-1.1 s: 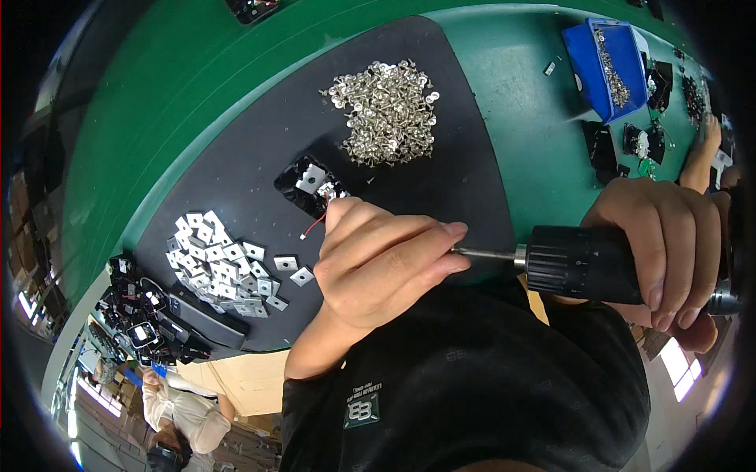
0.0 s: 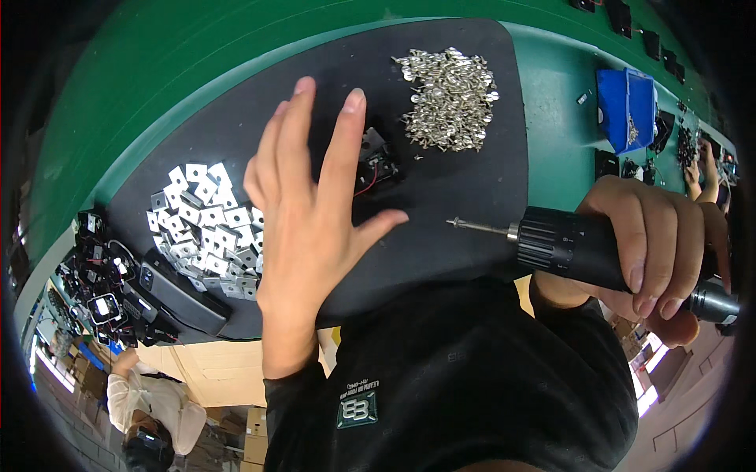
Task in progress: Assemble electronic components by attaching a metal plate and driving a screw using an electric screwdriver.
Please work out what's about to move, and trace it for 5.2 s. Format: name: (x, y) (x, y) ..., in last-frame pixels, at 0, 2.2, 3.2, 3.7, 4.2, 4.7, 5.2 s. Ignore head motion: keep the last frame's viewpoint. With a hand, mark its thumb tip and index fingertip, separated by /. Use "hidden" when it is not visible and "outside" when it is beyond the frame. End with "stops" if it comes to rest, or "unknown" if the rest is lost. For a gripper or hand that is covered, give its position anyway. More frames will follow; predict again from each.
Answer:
black electric screwdriver: (602, 251) (691, 234) (616, 121) (624, 150) (619, 170) (626, 175) (636, 190)
black plastic housing with red wire: (370, 163) (101, 309) hidden hidden hidden hidden hidden
black plastic housing with red wire: outside outside outside outside outside outside (319, 174)
square metal plate with hole: (311, 262) (311, 262) (311, 262) (315, 259) (197, 12) outside (264, 15)
small silver screw: hidden hidden (484, 96) (492, 124) (499, 147) (500, 143) (522, 153)
left hand: (391, 217)/(354, 97) (122, 306)/(74, 309) (74, 344)/(66, 334) (313, 275)/(300, 260) (182, 40)/(171, 33) outside (307, 171)/(304, 130)

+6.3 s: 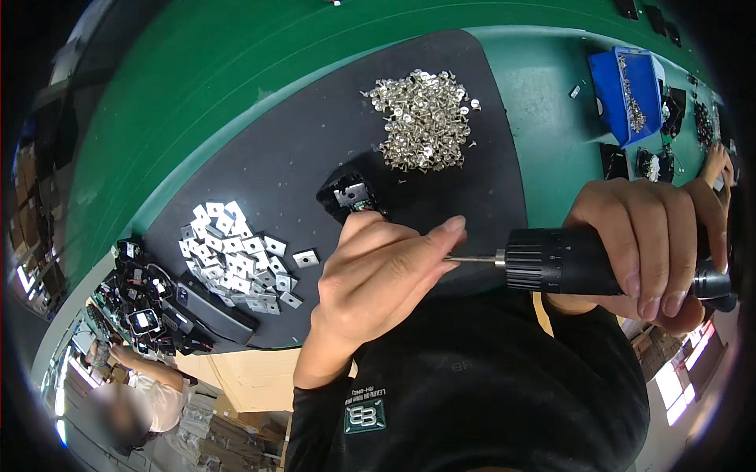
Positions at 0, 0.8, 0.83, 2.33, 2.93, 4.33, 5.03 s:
black electric screwdriver: (602, 262) (589, 255) (588, 247) (531, 232) (614, 167) (640, 147) (645, 130)
black plastic housing with red wire: (351, 198) (351, 198) (352, 199) (392, 226) (397, 210) hidden hidden
square metal plate with hole: (350, 194) (350, 194) (350, 194) hidden (389, 204) hidden hidden
square metal plate with hole: (306, 257) (306, 257) (306, 257) (306, 257) (306, 257) (306, 257) (323, 260)
small silver screw: (448, 257) (431, 241) (431, 241) hidden hidden hidden hidden
left hand: (448, 260)/(448, 224) (432, 270)/(416, 214) (423, 268)/(398, 200) (414, 244)/(394, 172) (416, 241)/(382, 166) (141, 350)/(125, 352) (334, 268)/(319, 255)
right hand: (663, 351)/(712, 267) (654, 344)/(698, 260) (655, 337)/(696, 254) (538, 299)/(597, 245) (658, 184)/(675, 100) (684, 156)/(688, 106) (695, 143)/(697, 97)

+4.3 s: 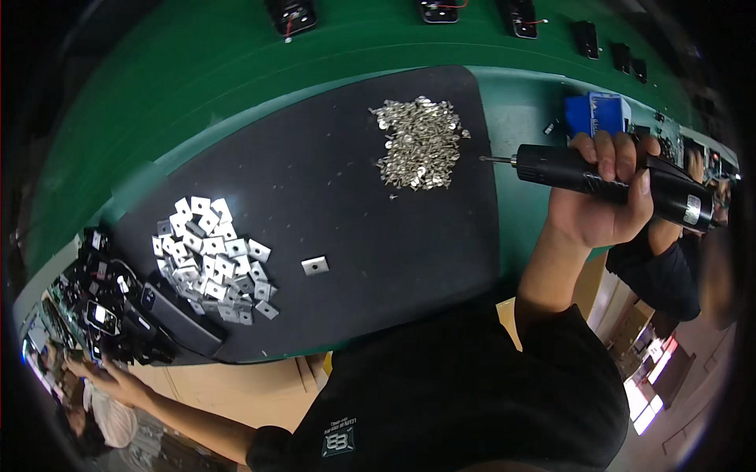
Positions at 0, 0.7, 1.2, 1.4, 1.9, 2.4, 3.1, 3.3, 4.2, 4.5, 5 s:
black electric screwdriver: (605, 177) (610, 163) (597, 202) (594, 207) (591, 197) (587, 204) (586, 230) (582, 229) (583, 225) (579, 227) (576, 253)
black plastic housing with red wire: (291, 14) (291, 14) (291, 14) (291, 14) (257, 13) (299, 168) (332, 227) (329, 228) (343, 213) stops
square metal plate with hole: (314, 265) (315, 270) (284, 72) (260, 5) (249, 15) (296, 159) (328, 231) (323, 223) (345, 217) (337, 205) (337, 205)
small silver screw: hidden (469, 133) (479, 181) (483, 184) (482, 175) (471, 192) (463, 228) (457, 230) (452, 229) (446, 233) (440, 256)
left hand: (100, 357)/(83, 357) (316, 282)/(304, 266) (269, 91)/(255, 86) (251, 21)/(241, 15) (249, 22)/(237, 4) (295, 182)/(260, 166) (322, 241)/(308, 233) (325, 235)/(314, 218) (335, 228)/(321, 215) (334, 213)/(314, 165) (443, 270)/(426, 240)
right hand: (642, 182)/(648, 143) (652, 171)/(657, 135) (640, 228)/(647, 182) (631, 229)/(636, 184) (625, 225)/(625, 182) (633, 233)/(634, 183) (640, 266)/(642, 206) (641, 269)/(641, 205) (643, 263)/(643, 198) (642, 266)/(642, 198) (647, 304)/(658, 231)

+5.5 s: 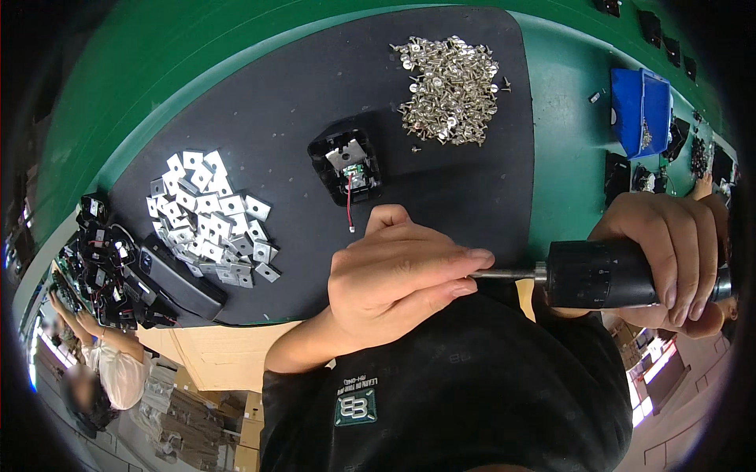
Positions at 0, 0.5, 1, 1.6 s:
black electric screwdriver: (632, 275) (629, 281) (603, 255) (552, 209)
black plastic housing with red wire: (346, 165) (346, 165) (359, 174) (402, 195)
small silver screw: (471, 274) (451, 279) (438, 218) hidden
left hand: (466, 286)/(472, 256) (474, 321)/(472, 254) (386, 206)/(373, 125) (425, 225)/(423, 146)
right hand: (705, 334)/(718, 263) (702, 346)/(711, 290) (652, 367)/(705, 297) (628, 353)/(688, 248)

